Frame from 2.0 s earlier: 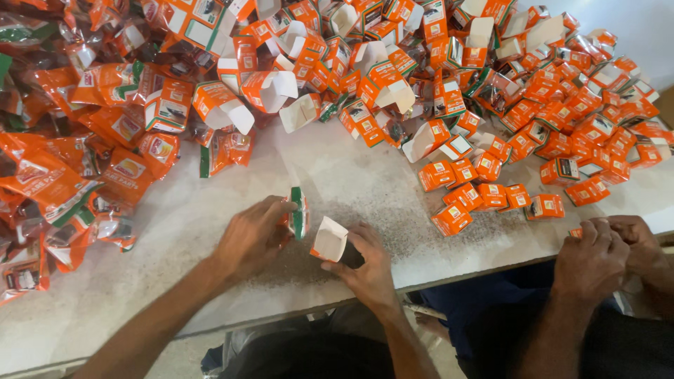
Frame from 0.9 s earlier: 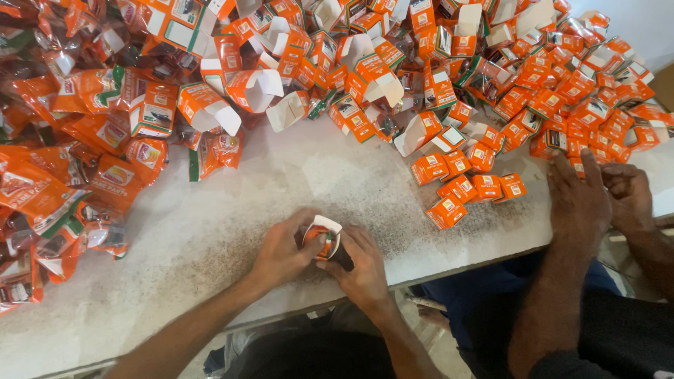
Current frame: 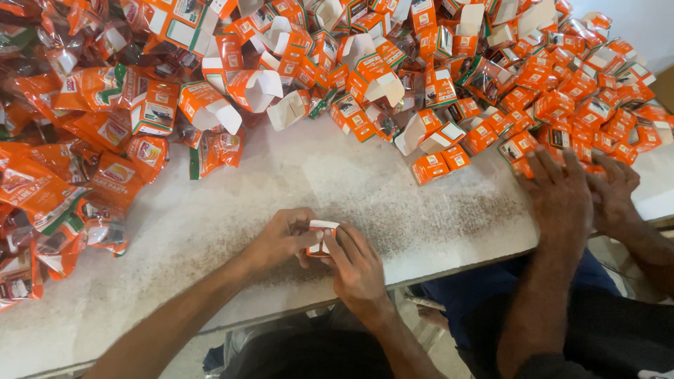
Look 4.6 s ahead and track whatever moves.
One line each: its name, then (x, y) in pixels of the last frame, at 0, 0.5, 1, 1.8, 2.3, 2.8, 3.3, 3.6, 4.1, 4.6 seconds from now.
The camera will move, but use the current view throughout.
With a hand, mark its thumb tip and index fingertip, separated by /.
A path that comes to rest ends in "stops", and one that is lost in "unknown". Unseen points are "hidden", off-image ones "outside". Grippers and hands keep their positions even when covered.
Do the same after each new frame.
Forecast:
small orange carton: (321, 239) (325, 241) (323, 244) (431, 163) stops
small orange carton: (209, 106) (209, 106) (209, 106) (313, 230) (308, 237) (318, 233) (313, 237) (308, 237) (310, 233) (311, 244)
orange and green plastic packet: (216, 151) (216, 151) (216, 151) (216, 151) (261, 192) (315, 253) (311, 240) (308, 240) (307, 240) hidden
left hand: (321, 235)/(325, 235) (319, 261)/(328, 241) (309, 271)/(307, 262) (300, 236)/(295, 226) (254, 203)/(267, 183) (299, 261)/(316, 238) (308, 247)/(307, 220) (313, 239)/(313, 229) (301, 227)/(309, 231) (308, 266)/(316, 240)
right hand: (326, 256)/(325, 231) (326, 256)/(344, 239) (321, 264)/(338, 227) (299, 248)/(320, 203) (304, 262)/(320, 230) (312, 260)/(319, 230) (307, 259)/(322, 230) (308, 257)/(326, 230) (313, 256)/(315, 228) (322, 257)/(330, 232)

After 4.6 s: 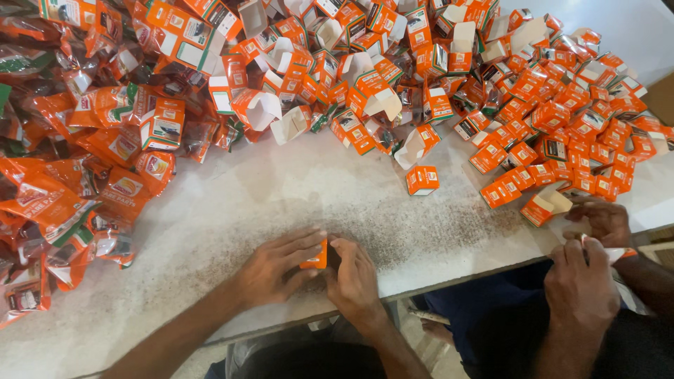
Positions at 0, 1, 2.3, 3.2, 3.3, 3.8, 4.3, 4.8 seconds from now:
small orange carton: (315, 254) (428, 194) (442, 187) stops
small orange carton: (292, 124) (292, 124) (330, 240) (331, 232) (331, 230) (332, 235) (326, 235) (326, 235)
orange and green plastic packet: hidden hidden (285, 203) (334, 241) (332, 238) (333, 240) (328, 240) (326, 239)
left hand: (311, 275)/(320, 249) (341, 182)/(339, 164) (286, 217)/(292, 196) (329, 251)/(336, 231) (330, 248)/(337, 231) (325, 244)/(328, 232) (325, 229)/(320, 223) (324, 232)/(328, 231)
right hand: (326, 266)/(333, 241) (395, 210)/(428, 181) (325, 265)/(344, 231) (334, 257)/(342, 229) (331, 258)/(341, 228) (328, 257)/(342, 227) (326, 259)/(345, 228) (330, 255)/(332, 231)

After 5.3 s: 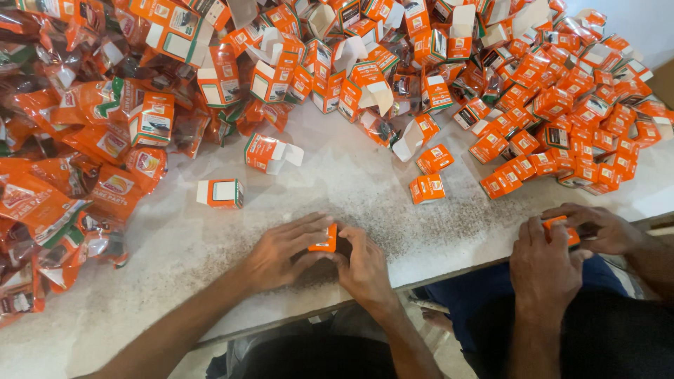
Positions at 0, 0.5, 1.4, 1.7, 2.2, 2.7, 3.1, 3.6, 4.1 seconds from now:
small orange carton: (323, 238) (326, 239) (422, 166) stops
small orange carton: (271, 155) (271, 155) (347, 214) (340, 220) stops
orange and green plastic packet: (265, 115) (265, 115) (265, 115) (273, 110) (332, 235) (342, 226) stops
left hand: (318, 258)/(329, 234) (301, 268)/(319, 251) (314, 155)/(311, 136) (288, 129)/(288, 109) (309, 247)/(316, 244) (339, 248)/(344, 219) (338, 221)/(330, 197) (339, 223)/(335, 211) (320, 222)/(335, 214)
right hand: (330, 253)/(344, 233) (326, 256)/(328, 233) (342, 240)/(364, 205) (339, 242)/(353, 208) (346, 244)/(352, 214) (349, 247)/(349, 216) (341, 245)/(350, 217) (340, 245)/(356, 209) (343, 245)/(345, 215)

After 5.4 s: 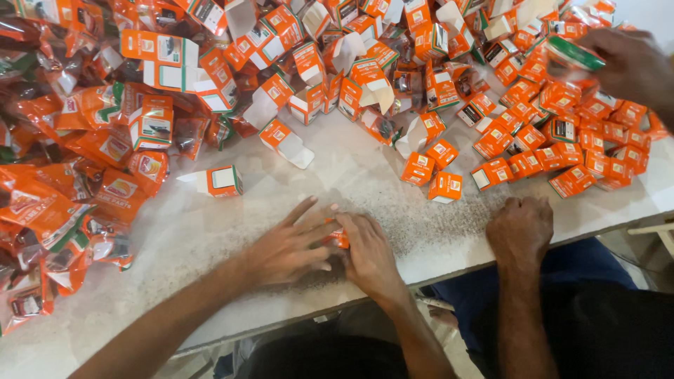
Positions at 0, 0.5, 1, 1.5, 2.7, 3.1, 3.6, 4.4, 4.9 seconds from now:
small orange carton: (339, 239) (399, 180) (399, 180) (399, 180) (399, 180) (399, 180) (399, 180) (399, 180) hidden
small orange carton: (285, 143) (326, 185) (336, 221) (339, 220) (328, 222) (330, 221) (333, 229) (329, 228) (420, 177)
orange and green plastic packet: (219, 131) (219, 131) (196, 129) (214, 138) (328, 224) (329, 225) hidden hidden hidden
small orange carton with white panel: (220, 181) (220, 181) (205, 167) (215, 161) stops
left hand: (326, 268)/(331, 250) (323, 202)/(317, 169) (182, 150)/(189, 121) (213, 156)/(200, 133) (326, 218)/(322, 215) (312, 210)/(334, 213) (320, 231)/(336, 213) (319, 256)/(319, 244) (355, 141)/(364, 121)
right hand: (342, 248)/(342, 210) (335, 244)/(364, 198) (335, 243)/(350, 206) (346, 241)/(355, 209) (338, 247)/(343, 216) (340, 247)/(333, 221) (339, 244)/(344, 226) (329, 250)/(343, 207) (410, 189)/(429, 157)

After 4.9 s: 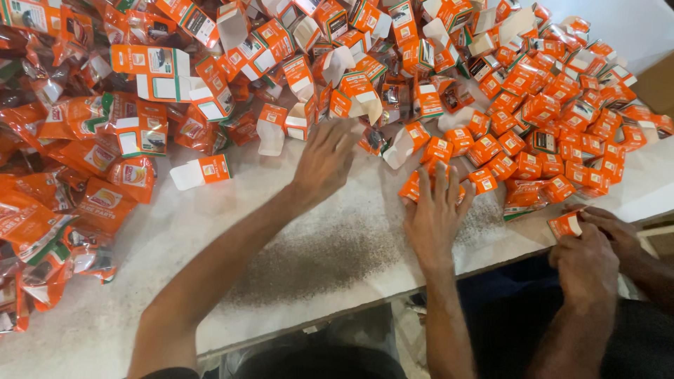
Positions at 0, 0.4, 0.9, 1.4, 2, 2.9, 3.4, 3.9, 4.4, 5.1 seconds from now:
small orange carton: (415, 186) (433, 181) stops
small orange carton: (360, 96) (364, 87) (366, 219) (337, 238) (326, 233) (320, 233) (318, 235) (325, 244) (327, 242) (420, 196)
orange and green plastic packet: (370, 140) (370, 140) (373, 132) (325, 199) (325, 239) (319, 237) (316, 241) hidden hidden hidden
small orange carton: hidden hidden (297, 176) (297, 176) (297, 176) (297, 176) (297, 176) (297, 176) (297, 176) (310, 181)
left hand: (351, 151)/(360, 131) (370, 89)/(375, 65) (366, 151)/(391, 127) (310, 219)/(315, 208) (320, 247)/(322, 228) (310, 232)/(309, 228) (314, 228)/(316, 234) (313, 251)/(329, 232) (316, 257)/(319, 247) (313, 206)/(316, 175)
right hand: (405, 198)/(424, 166) (377, 202)/(418, 171) (361, 240)/(379, 210) (337, 258)/(344, 228) (321, 261)/(328, 228) (320, 260)/(324, 224) (324, 258)/(322, 228) (326, 260)/(332, 242) (324, 257)/(339, 237) (342, 241)/(380, 201)

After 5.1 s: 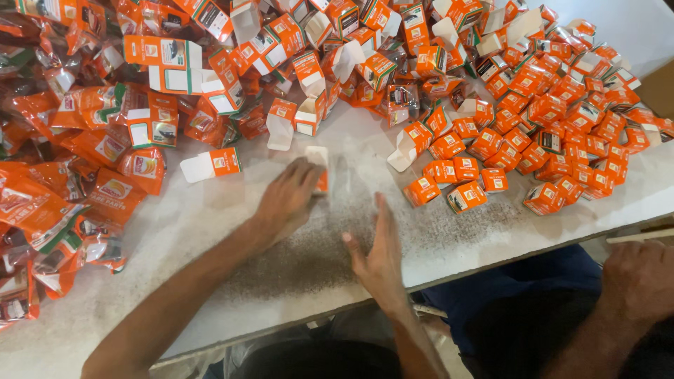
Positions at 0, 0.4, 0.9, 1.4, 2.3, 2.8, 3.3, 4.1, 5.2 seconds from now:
small orange carton: (317, 174) (337, 220) (333, 222) (333, 228) (333, 221) (332, 226) (331, 233) (359, 210) (422, 187)
orange and green plastic packet: (251, 121) (256, 104) (244, 112) (327, 232) (331, 223) (332, 229) hidden hidden hidden
small orange carton with white panel: (215, 164) (215, 164) (200, 179) (210, 183) stops
small orange carton: (307, 116) (307, 116) (307, 116) (307, 116) (307, 116) (307, 116) (307, 116) (307, 116) (337, 221)
left hand: (319, 199)/(322, 168) (267, 131)/(265, 97) (250, 126)/(252, 115) (321, 249)/(331, 232) (333, 220)/(327, 217) (327, 218)/(329, 222) (327, 253)/(334, 230) (322, 225)/(325, 204) (250, 167)/(259, 151)
right hand: (347, 233)/(386, 195) (333, 238)/(349, 209) (329, 240)/(343, 208) (333, 245)/(346, 217) (331, 243)/(344, 213) (335, 245)/(335, 223) (337, 245)/(351, 217) (362, 231)/(368, 197) (330, 242)/(340, 206)

